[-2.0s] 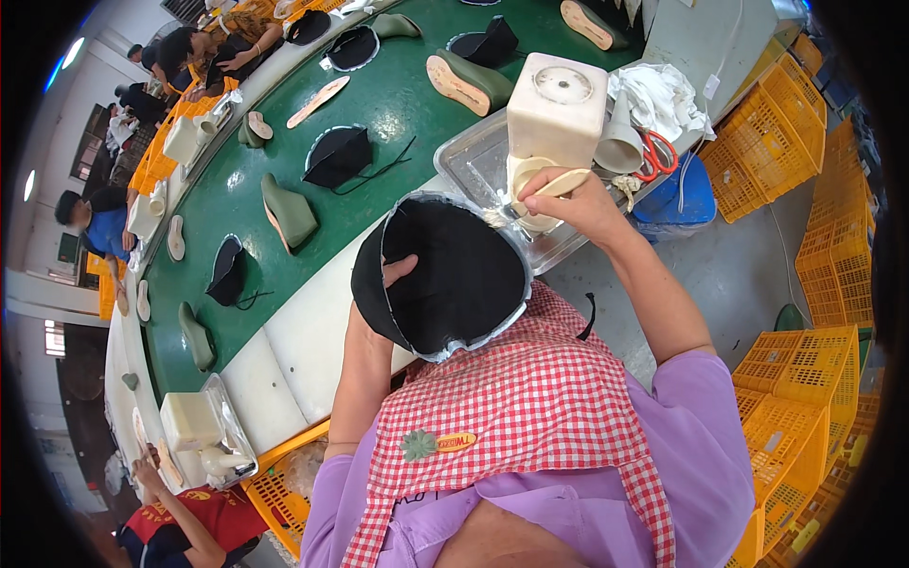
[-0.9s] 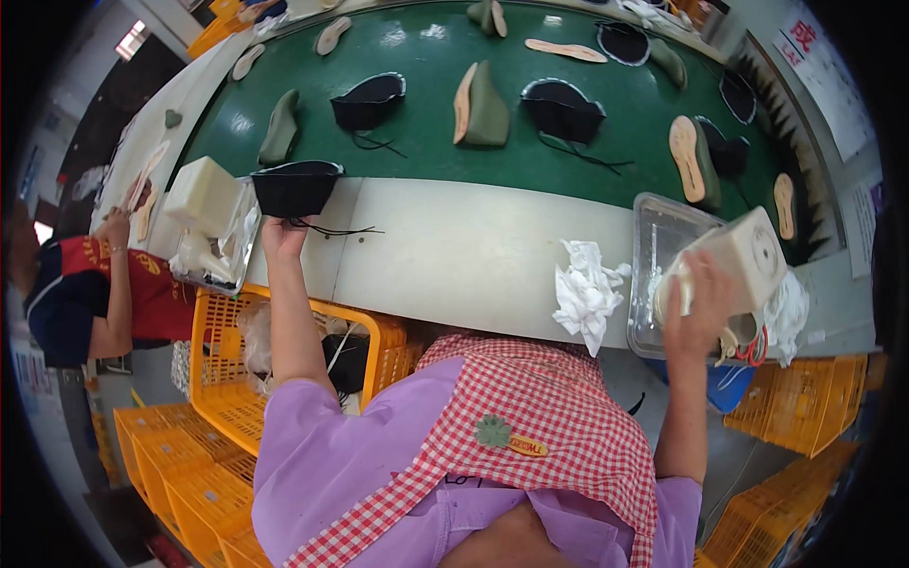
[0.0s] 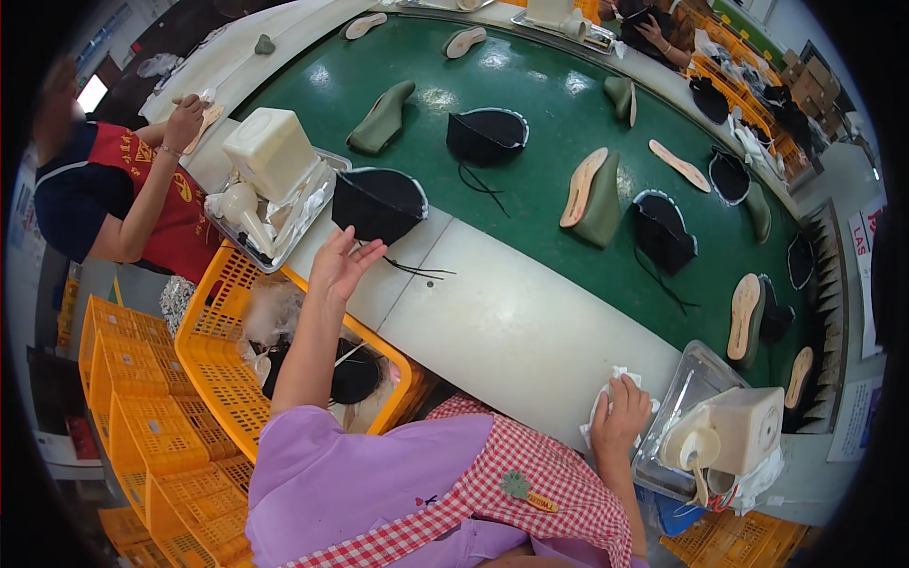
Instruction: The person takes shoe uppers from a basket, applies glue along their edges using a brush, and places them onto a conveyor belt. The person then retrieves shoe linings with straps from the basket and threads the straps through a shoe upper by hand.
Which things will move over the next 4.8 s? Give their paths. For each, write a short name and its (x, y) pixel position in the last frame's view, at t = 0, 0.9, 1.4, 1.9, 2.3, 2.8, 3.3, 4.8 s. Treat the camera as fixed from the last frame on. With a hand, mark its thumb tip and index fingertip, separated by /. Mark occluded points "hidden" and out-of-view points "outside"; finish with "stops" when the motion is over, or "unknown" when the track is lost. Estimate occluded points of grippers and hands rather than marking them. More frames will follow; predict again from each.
black shoe upper: (378, 203) (360, 92) stops
left hand: (350, 227)/(354, 227) (345, 106)/(349, 111) (414, 265)/(419, 249) (489, 324)/(494, 302) unknown
right hand: (606, 397)/(615, 381) (609, 398)/(613, 388) (605, 390)/(606, 382) (583, 398)/(599, 377) (566, 413)/(586, 391) (569, 409)/(585, 385) (583, 408)/(598, 381) unknown

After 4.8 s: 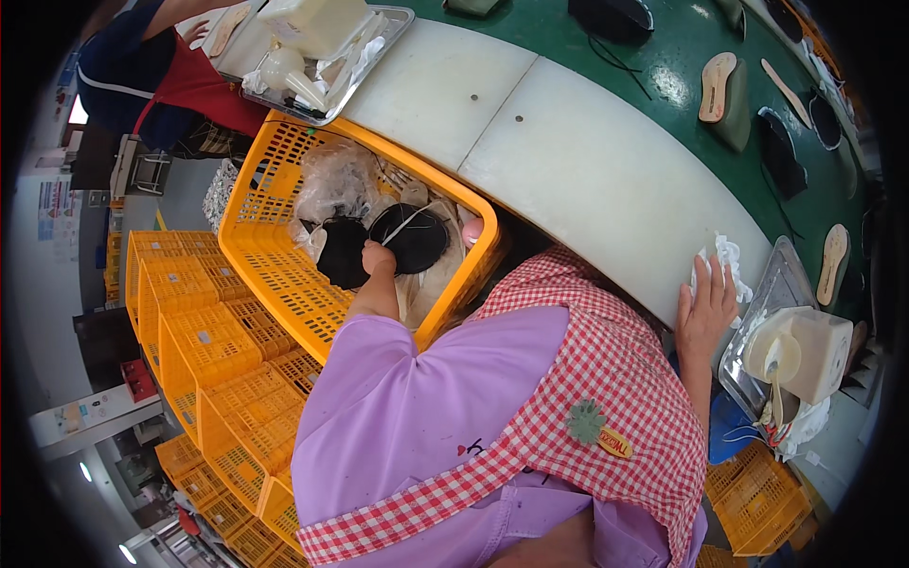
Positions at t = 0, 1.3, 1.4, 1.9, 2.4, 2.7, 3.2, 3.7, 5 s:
black shoe upper: hidden hidden hidden (401, 239) (337, 186) (185, 138) (740, 121) (713, 259) (702, 340)
bundle of black shoe uppers: (384, 244) (400, 237) (401, 236) (396, 250) (396, 250) (396, 250) (396, 250) (396, 250) hidden
left hand: (372, 243)/(374, 245) (413, 248)/(410, 249) (411, 251)/(409, 249) (391, 231)/(391, 231) (304, 186)/(304, 179) (157, 182)/(147, 174) (637, 242)/(695, 233) (647, 239)/(691, 246) (691, 325)/(716, 302)

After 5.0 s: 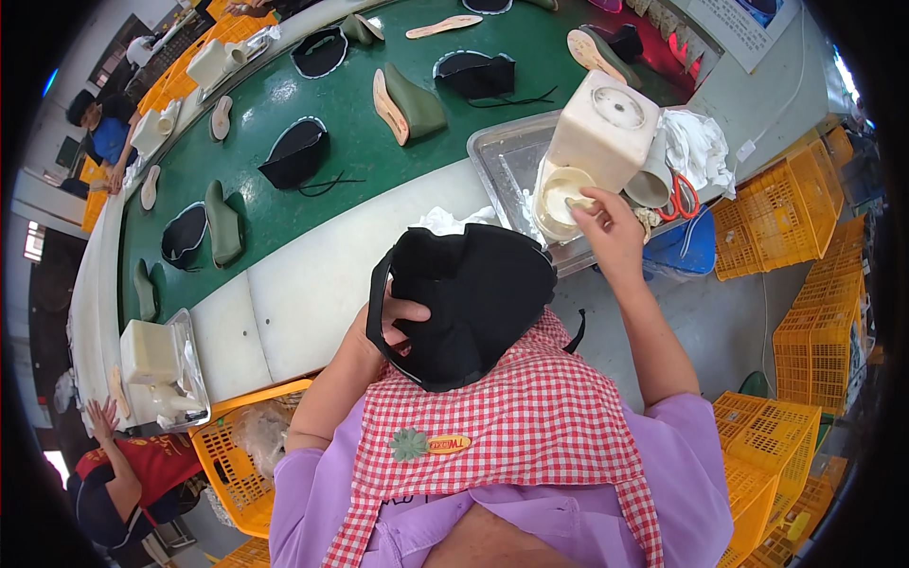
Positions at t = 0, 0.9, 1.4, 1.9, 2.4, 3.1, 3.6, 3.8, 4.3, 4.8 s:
black shoe upper: (462, 302) (479, 269) (468, 262) (466, 238) (474, 218) (483, 199) (490, 190) (475, 193) (483, 228) (484, 201)
wooden-handled glue brush: (587, 204) (597, 211) (597, 223) (609, 209) (593, 235) (586, 248) (566, 254) (567, 248) (592, 207) (583, 223)
left hand: (424, 317)/(444, 268) (463, 264)/(478, 244) (457, 251)/(464, 214) (445, 226)/(445, 197) (452, 208)/(449, 178) (454, 193)/(451, 169) (476, 217)/(455, 160) (473, 227)/(462, 199) (457, 220)/(459, 206) (460, 214)/(457, 189)
right hand: (580, 213)/(584, 193) (589, 210)/(584, 207) (582, 227)/(580, 220) (599, 210)/(595, 203) (583, 235)/(580, 230) (576, 246)/(571, 240) (541, 241)/(553, 238) (550, 230)/(555, 224) (584, 204)/(575, 196) (574, 221)/(571, 211)

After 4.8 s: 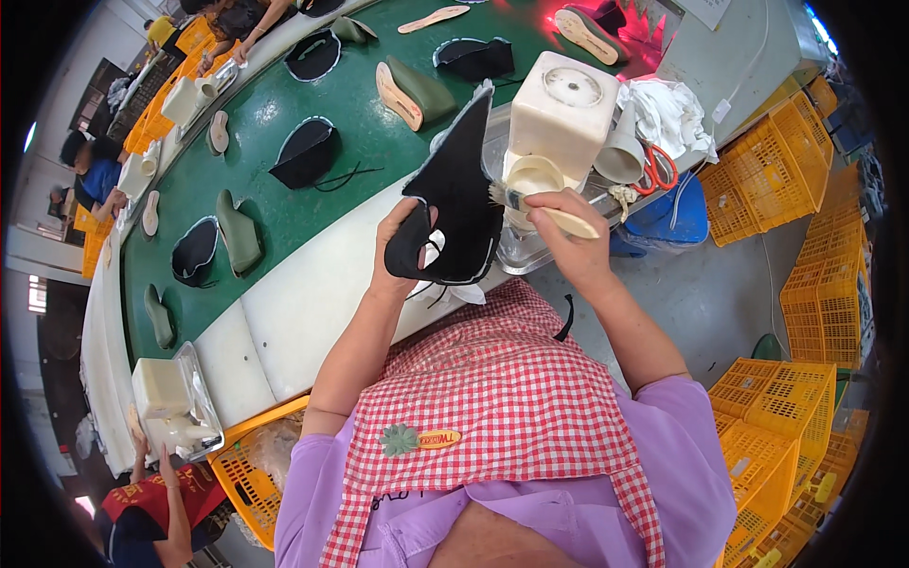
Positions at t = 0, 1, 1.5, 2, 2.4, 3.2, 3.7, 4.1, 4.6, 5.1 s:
black shoe upper: (452, 202) (449, 201) (430, 200) (381, 216) (365, 235) (426, 267) (418, 270) (404, 272) (390, 286) (311, 264)
wooden-handled glue brush: (547, 213) (537, 210) (518, 254) (511, 214) (544, 180) (488, 190) (466, 184) (492, 184) (509, 191) (556, 181)
left hand: (429, 218)/(423, 194) (445, 231)/(438, 187) (413, 229)/(405, 192) (379, 218)/(360, 181) (349, 214)/(342, 180) (401, 256)/(406, 220) (403, 259)/(408, 217) (376, 256)/(385, 226) (369, 273)/(372, 228) (279, 253)/(275, 214)
right hand: (539, 212)/(535, 201) (514, 219)/(505, 213) (509, 257)/(496, 253) (504, 216)/(496, 213) (538, 186)/(529, 172) (482, 203)/(469, 192) (458, 198)/(446, 186) (483, 193)/(469, 183) (500, 199)/(489, 192) (541, 188)/(533, 180)

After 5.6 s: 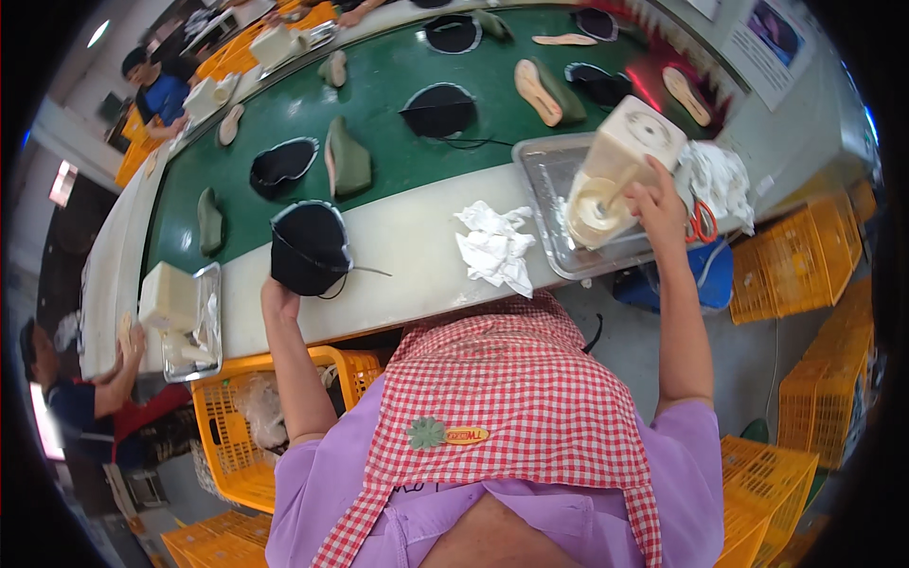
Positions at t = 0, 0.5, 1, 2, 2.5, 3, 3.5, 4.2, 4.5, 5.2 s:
black shoe upper: (310, 247) (306, 257) (291, 248) (145, 212) (186, 234) stops
wooden-handled glue brush: (614, 199) (632, 223) (632, 223) (632, 223) hidden hidden hidden hidden hidden hidden
bundle of black shoe uppers: hidden (308, 391) (308, 391) (308, 391) (308, 391) (308, 391) (324, 420) (337, 419) stops
left hand: (280, 261)/(286, 249) (294, 308)/(303, 304) (299, 291)/(305, 287) (144, 225)/(149, 226) (195, 227)/(201, 222) (257, 419)/(260, 415) (315, 427)/(317, 428) (305, 404)/(298, 396) (323, 402)/(320, 397) (297, 407)/(303, 405)
right hand: (629, 190)/(635, 164) (510, 256)/(502, 226) (489, 269)/(485, 240) (494, 270)/(492, 245) (493, 271)/(490, 248) (481, 250)/(478, 230) stops

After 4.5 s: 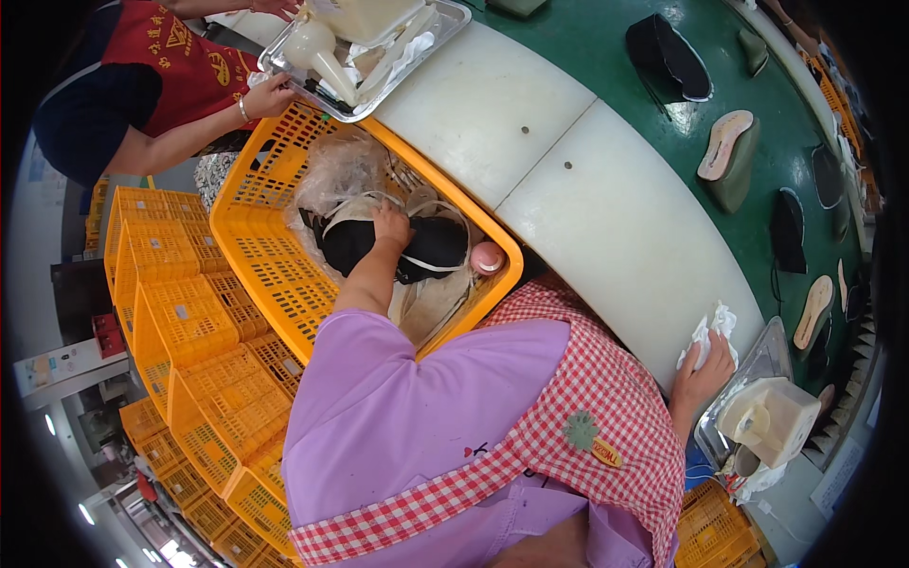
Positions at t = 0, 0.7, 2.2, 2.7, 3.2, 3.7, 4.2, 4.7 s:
bundle of black shoe uppers: (395, 246) (392, 246) (687, 404) stops
gray furry insole lining: hidden hidden (815, 430) (775, 406) (776, 424) (783, 360) (753, 332) (662, 309)
white fabric strap: (372, 210) (371, 224) (815, 393) (782, 388) (821, 426) (787, 400) (804, 382) (817, 365)
left hand: (403, 223)/(403, 214) (377, 208)/(383, 210) unknown

